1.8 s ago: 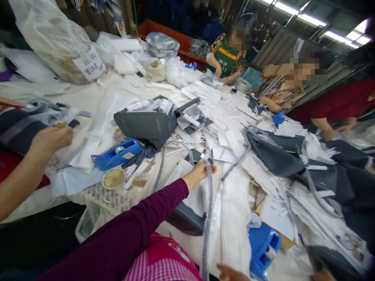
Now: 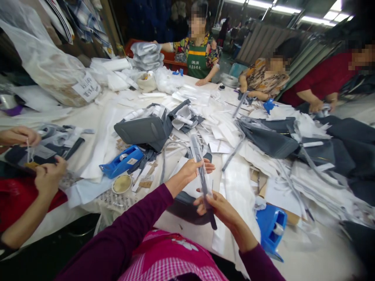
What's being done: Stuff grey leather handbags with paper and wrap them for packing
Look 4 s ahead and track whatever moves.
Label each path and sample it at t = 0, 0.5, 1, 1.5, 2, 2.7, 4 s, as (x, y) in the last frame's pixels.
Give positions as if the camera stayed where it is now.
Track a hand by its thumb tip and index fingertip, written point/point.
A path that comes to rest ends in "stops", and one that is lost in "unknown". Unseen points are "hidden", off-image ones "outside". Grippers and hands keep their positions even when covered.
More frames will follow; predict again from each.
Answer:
grey bag strap in clear sleeve: (202, 178) (202, 172) (200, 173) (206, 177) (206, 177) (209, 169) (209, 161)
left hand: (207, 161)/(208, 162) (205, 165)/(206, 166) (201, 175)/(206, 176) (209, 187)/(209, 185) (212, 174)/(217, 176) (217, 175)/(216, 173) (210, 159)/(213, 166)
right hand: (207, 196)/(200, 194) (215, 187)/(207, 194) (209, 185)/(201, 185) (211, 188)/(209, 191) (213, 195)/(207, 197) (205, 187)/(205, 184) (205, 178)/(203, 174)

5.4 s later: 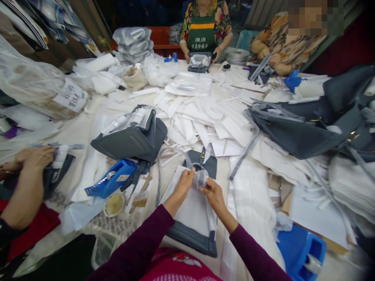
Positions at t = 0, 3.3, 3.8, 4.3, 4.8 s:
grey bag strap in clear sleeve: (200, 178) hidden hidden (195, 205) (203, 197)
thin pale paper strip: hidden (139, 188) (138, 188) (164, 172) (224, 210)
right hand: (202, 188)/(202, 189) (142, 188)/(138, 186) (141, 187)/(140, 186) (164, 178)/(166, 177) (236, 214)/(235, 216)

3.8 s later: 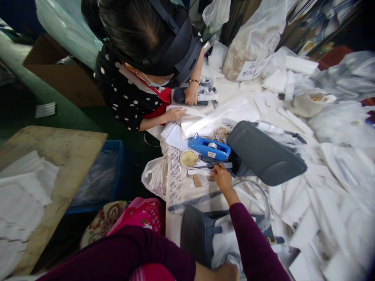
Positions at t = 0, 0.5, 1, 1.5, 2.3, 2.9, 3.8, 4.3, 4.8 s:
grey bag strap in clear sleeve: hidden (237, 262) outside outside outside outside (244, 278) outside outside
small white foam wrap: hidden (244, 277) outside outside outside outside outside outside outside
thin pale paper strip: (212, 172) (264, 213) outside outside outside (244, 276) hidden hidden hidden
right hand: (214, 173)/(215, 173) (258, 216)/(259, 218) outside outside outside (249, 273)/(248, 277) (240, 266)/(237, 268) outside outside

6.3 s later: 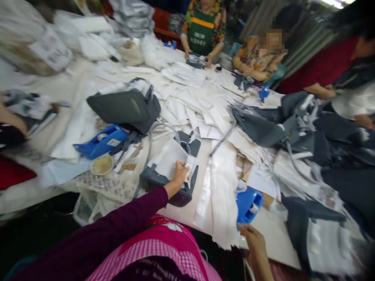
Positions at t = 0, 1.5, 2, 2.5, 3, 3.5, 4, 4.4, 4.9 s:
grey bag strap in clear sleeve: (189, 162) (186, 163) (186, 162) (183, 171) (178, 167) stops
grey bag strap in clear sleeve: (149, 148) (149, 148) (149, 148) (149, 148) (142, 149) (142, 145) (147, 142) (166, 137) (165, 138)
small white foam wrap: (189, 168) (181, 163) (179, 164) (169, 175) (169, 168) (169, 168) (169, 168) hidden hidden
left hand: (188, 168)/(183, 165) (186, 170)/(185, 168) (184, 167)/(185, 166) (175, 164)/(176, 161) (142, 156)/(145, 152) (142, 147)/(143, 144) (145, 139)/(152, 144) (159, 136)/(168, 139) (162, 140)/(168, 143)

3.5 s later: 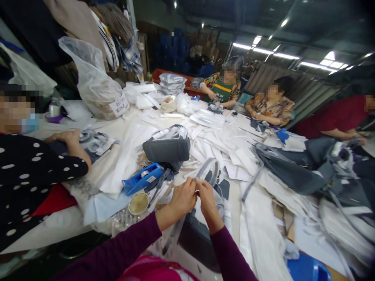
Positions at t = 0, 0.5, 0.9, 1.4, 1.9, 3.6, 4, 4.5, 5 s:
grey bag strap in clear sleeve: (193, 187) (205, 188) (221, 184) (223, 186) (225, 183) (221, 183) (217, 188) stops
left hand: (196, 191)/(195, 187) (211, 188)/(211, 191) (227, 187)/(227, 189) (228, 191)/(229, 193) (233, 193)/(229, 196) unknown
right hand: (195, 179)/(193, 184) (224, 180)/(217, 182) (225, 198)/(220, 205) (228, 201)/(220, 201) (228, 200)/(230, 205) (215, 200)/(214, 192) (215, 203)/(213, 195) (213, 199)/(211, 194) (213, 201)/(209, 193)

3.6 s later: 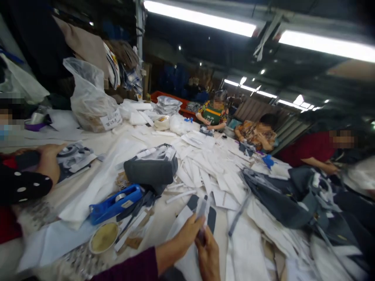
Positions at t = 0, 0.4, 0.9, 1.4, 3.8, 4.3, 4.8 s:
grey bag strap in clear sleeve: (203, 215) (199, 221) (198, 224) (199, 223) (187, 227) (184, 228) (176, 236)
right hand: (195, 236)/(195, 226) (195, 240)/(193, 230) (194, 235)/(193, 228) (194, 237)/(191, 226) (188, 245)/(186, 238) (188, 232)/(189, 234) (182, 232)/(184, 236)

